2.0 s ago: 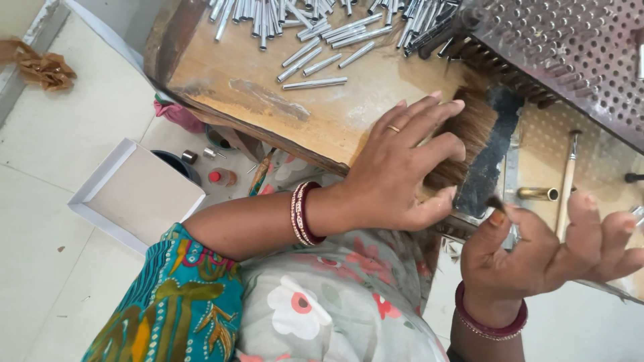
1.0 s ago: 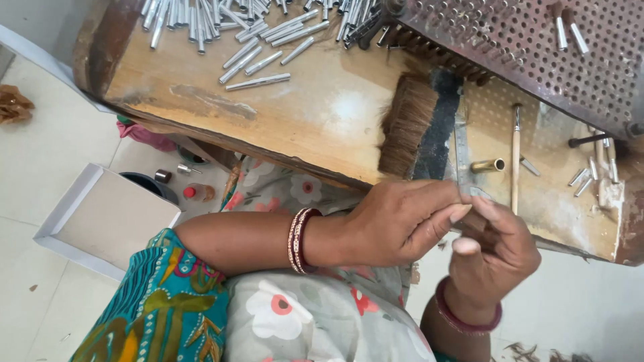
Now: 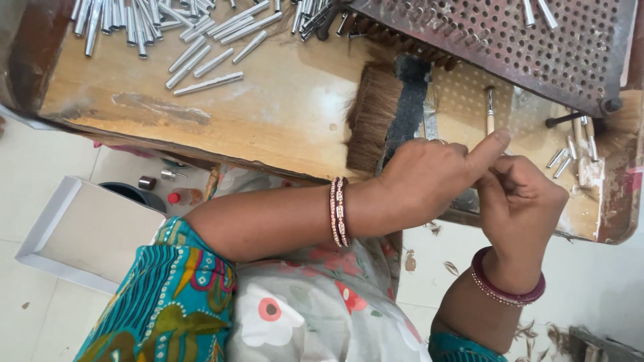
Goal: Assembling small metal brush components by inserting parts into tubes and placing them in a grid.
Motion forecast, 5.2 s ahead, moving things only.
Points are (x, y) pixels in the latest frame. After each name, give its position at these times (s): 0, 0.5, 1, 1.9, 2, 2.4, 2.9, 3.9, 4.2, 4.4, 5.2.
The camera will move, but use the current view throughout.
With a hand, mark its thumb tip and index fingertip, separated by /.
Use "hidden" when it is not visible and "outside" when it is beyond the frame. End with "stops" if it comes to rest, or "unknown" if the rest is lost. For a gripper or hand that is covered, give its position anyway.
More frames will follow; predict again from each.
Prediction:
small brown bristle tuft: hidden hidden hidden hidden hidden (481, 201) (474, 206) (458, 217) (458, 222) stops
short silver ferrule: hidden hidden hidden hidden hidden hidden hidden (434, 207) (436, 213) (437, 216) (421, 215)
left hand: (460, 176)/(501, 128) (451, 145)/(468, 91) (381, 119)/(366, 124) (375, 116)/(364, 115) (384, 126)/(374, 123) (463, 200)/(454, 192) (458, 208)/(447, 208) (407, 211)/(423, 194) (404, 209)/(423, 195) (412, 218)/(427, 202) (410, 222)/(414, 206)
right hand: (486, 165)/(486, 171) (479, 176)/(542, 146) (451, 162)/(473, 165) (481, 154)/(488, 156) (480, 154)/(486, 160) (518, 216)/(495, 215) (463, 214)/(464, 203) (484, 226)/(472, 210) (478, 227)/(465, 215) (473, 234)/(465, 220) (450, 255)/(470, 199)

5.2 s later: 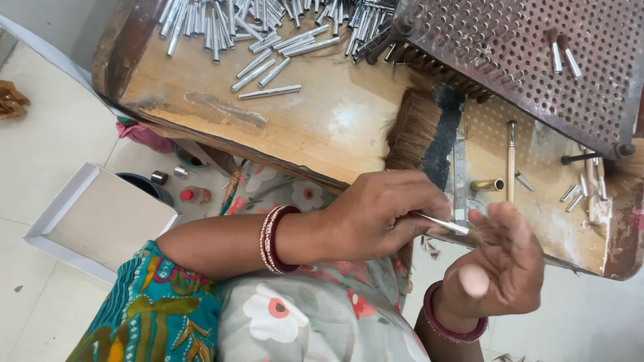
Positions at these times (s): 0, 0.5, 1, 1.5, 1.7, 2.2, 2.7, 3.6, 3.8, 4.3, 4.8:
small brown bristle tuft: (477, 236) hidden hidden hidden hidden hidden (447, 208) (457, 213) (458, 214) (460, 225) hidden
wooden-handled tool with metal tip: (510, 171) (510, 171) (510, 171) (528, 178) (492, 238) (450, 229) (510, 181) stops
short silver ferrule: (446, 224) (452, 233) (443, 201) (417, 154) (410, 150) (418, 168) (449, 222) (442, 243) (452, 242) (453, 240) (438, 242)
left hand: (434, 230)/(441, 215) (437, 239)/(445, 223) (426, 205)/(429, 190) (419, 169)/(411, 169) (412, 164)/(412, 162) (419, 180)/(415, 178) (447, 230)/(445, 222) (443, 213)/(437, 216) (449, 228)/(453, 215) (450, 252)/(432, 244) (443, 225)/(444, 229)
right hand: (472, 262)/(489, 215) (459, 293)/(490, 222) (455, 217)/(465, 210) (521, 195)/(528, 207) (496, 254)/(507, 251) (455, 236)/(460, 238) (451, 232)/(472, 216) (436, 253)/(449, 242) (443, 252)/(453, 238) (439, 262)/(453, 239) (435, 253)/(441, 237)

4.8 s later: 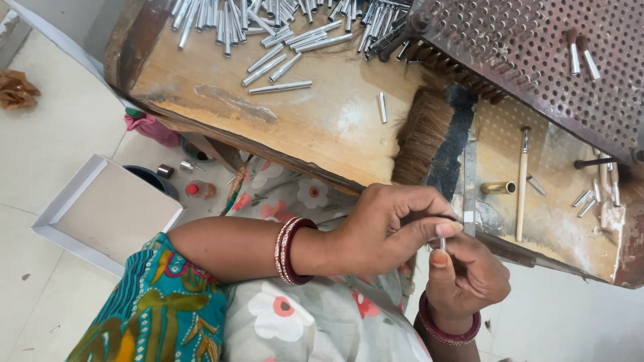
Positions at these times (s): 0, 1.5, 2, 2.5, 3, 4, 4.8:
short silver ferrule: (443, 242) (540, 200) stops
left hand: (449, 226)/(450, 229) (469, 225)/(456, 224) (480, 231)/(467, 230) (509, 203)/(540, 152) (495, 195)/(528, 162) (375, 133)/(379, 114) (420, 126)/(409, 123)
right hand: (439, 254)/(446, 238) (463, 243)/(478, 224) (466, 255)/(483, 221) (541, 191)/(536, 188) (514, 192)/(512, 196) (485, 199)/(500, 201) (484, 189)/(505, 198)

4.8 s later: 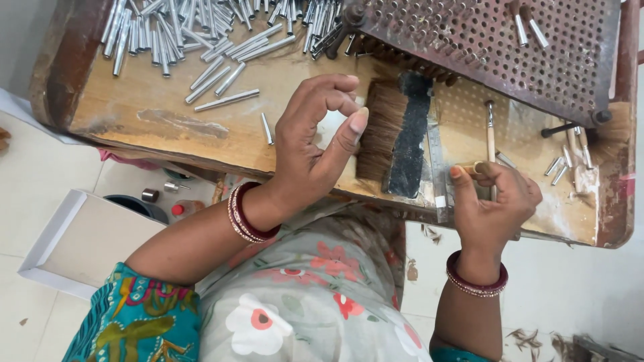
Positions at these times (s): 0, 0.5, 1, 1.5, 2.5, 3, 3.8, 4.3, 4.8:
small brown bristle tuft: hidden hidden (483, 201) (473, 205) (450, 215) (450, 216) (449, 218) hidden hidden
short silver ferrule: (267, 128) (267, 128) (267, 128) (267, 128) (411, 212) (423, 212) (403, 214) (414, 203) (404, 171)
left hand: (361, 115)/(352, 114) (388, 135)/(380, 128) (463, 194)/(452, 186) (459, 202)/(448, 201) (404, 207)/(417, 192) (406, 214)/(424, 197) (411, 217)/(416, 201) (414, 214)/(419, 203) (408, 183)/(402, 183)
right hand: (454, 168)/(476, 174) (471, 159)/(479, 163) (511, 215)/(499, 211) (461, 208)/(466, 197) (479, 222)/(466, 211) (455, 216)/(461, 211) (451, 258)/(492, 188) (439, 230)/(443, 212) (493, 166)/(503, 169)

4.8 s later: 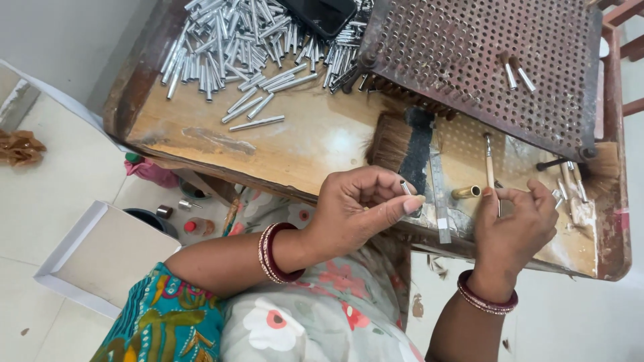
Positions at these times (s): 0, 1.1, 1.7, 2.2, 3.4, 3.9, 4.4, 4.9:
small brown bristle tuft: hidden hidden (425, 231) hidden (445, 242) (438, 237) (458, 154) (484, 47)
wooden-handled tool with metal tip: (491, 181) (438, 235) (485, 180) stops
short silver ferrule: (406, 190) (395, 181) (427, 242) (421, 251) (447, 258) (442, 253) (463, 172) (489, 67)
left hand: (410, 204)/(405, 203) (401, 190)/(402, 192) (426, 251)/(422, 238) (414, 225)/(417, 232) (404, 289)/(391, 271) (408, 289)/(394, 269) (388, 188)/(401, 120) (412, 201)/(389, 124)
right hand: (489, 196)/(498, 199) (445, 246)/(454, 247) (430, 257)/(434, 243) (426, 266)/(437, 256) (451, 266)/(458, 262) (452, 261)/(453, 255) (520, 136)/(531, 127) (410, 204)/(427, 196)

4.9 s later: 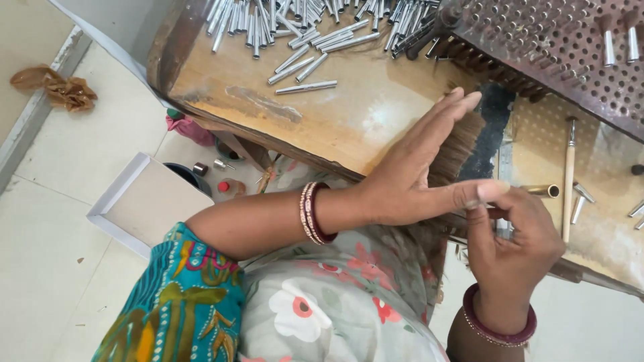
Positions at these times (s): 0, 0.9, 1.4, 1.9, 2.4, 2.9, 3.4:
wide bundle of brown bristles: (455, 148) (449, 139) (462, 136) (459, 119) (451, 114) stops
left hand: (480, 192)/(466, 101) (437, 162)/(450, 101) (436, 150)/(445, 122) (464, 74)/(461, 42) (449, 107)/(452, 65) (424, 129)/(427, 124) (408, 100)/(419, 90)
right hand: (472, 194)/(492, 187) (460, 163)/(462, 117) (481, 149)/(480, 117) (481, 92)/(487, 71) (458, 159)/(481, 118) (445, 153)/(460, 115) (445, 152)/(459, 115)

